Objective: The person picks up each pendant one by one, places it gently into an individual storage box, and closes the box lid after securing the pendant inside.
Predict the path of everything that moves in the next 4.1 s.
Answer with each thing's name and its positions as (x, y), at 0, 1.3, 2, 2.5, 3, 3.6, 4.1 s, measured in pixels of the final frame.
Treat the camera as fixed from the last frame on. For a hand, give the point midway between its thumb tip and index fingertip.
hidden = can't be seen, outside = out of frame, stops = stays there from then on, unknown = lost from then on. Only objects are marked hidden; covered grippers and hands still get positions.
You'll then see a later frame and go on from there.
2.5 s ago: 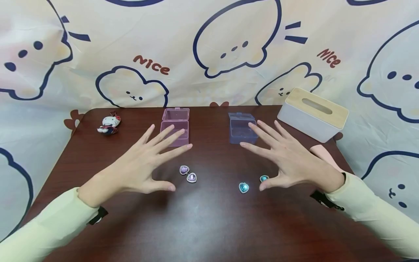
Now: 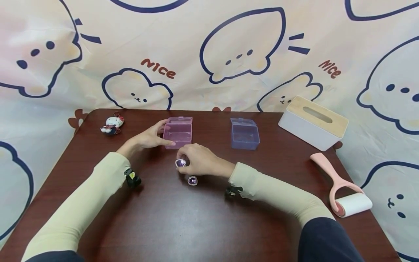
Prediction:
purple heart pendant: (181, 163) (176, 129) (173, 130) (172, 132) (172, 137) stops
right hand: (174, 165) (170, 130) (168, 132) (166, 134) (171, 134) (190, 180) (185, 184)

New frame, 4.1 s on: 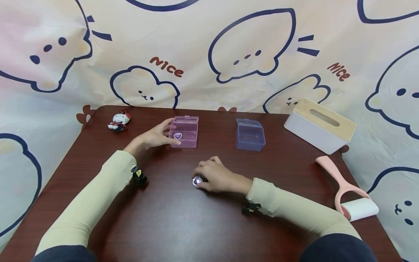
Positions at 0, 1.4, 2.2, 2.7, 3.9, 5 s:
purple heart pendant: (197, 180) (196, 142) (193, 131) (190, 131) (193, 142) (193, 142)
right hand: (190, 183) (189, 143) (186, 132) (182, 132) (210, 138) (241, 192)

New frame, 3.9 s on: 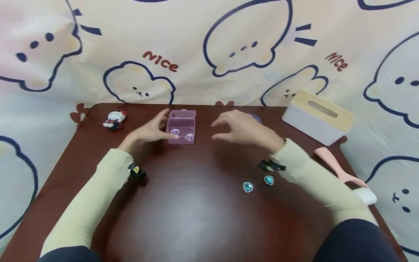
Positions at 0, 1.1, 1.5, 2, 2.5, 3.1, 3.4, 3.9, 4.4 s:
blue heart pendant: (248, 187) (248, 187) (247, 181) (254, 153) (252, 133) (251, 123) (250, 121) (248, 120) (245, 125)
blue translucent lidded box: (256, 119) (256, 130) stops
left hand: (169, 119) (241, 126) stops
right hand: (208, 134) (240, 187) (240, 181) (246, 154) (245, 134) (244, 123) (244, 120) (242, 120) (239, 124)

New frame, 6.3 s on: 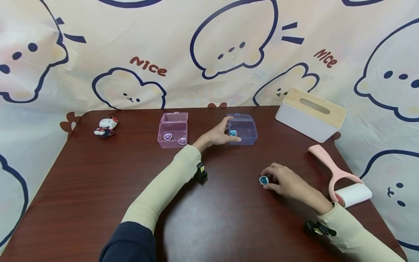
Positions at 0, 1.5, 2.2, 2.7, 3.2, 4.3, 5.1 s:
blue heart pendant: (264, 180) (260, 150) (255, 133) (251, 129) (249, 129) (244, 137) (244, 137)
right hand: (259, 182) (254, 152) (249, 135) (246, 130) (244, 131) (249, 115) (246, 109)

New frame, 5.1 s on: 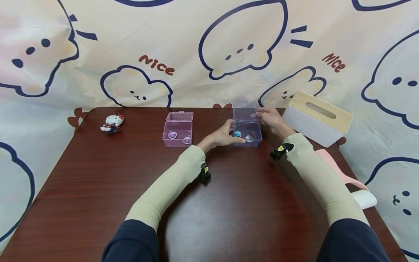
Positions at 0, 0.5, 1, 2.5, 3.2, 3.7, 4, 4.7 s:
right hand: (252, 111) (254, 106) (253, 99) (252, 129) (252, 137) (248, 134) (225, 126) (190, 114)

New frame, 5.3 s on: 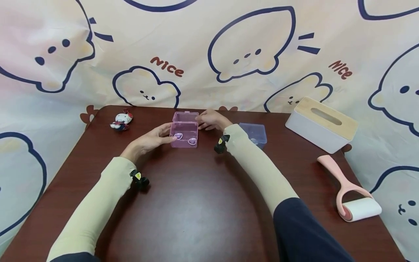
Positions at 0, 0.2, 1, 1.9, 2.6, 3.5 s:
right hand: (191, 120) (191, 119) (192, 100) (191, 107) (189, 121) (188, 132)

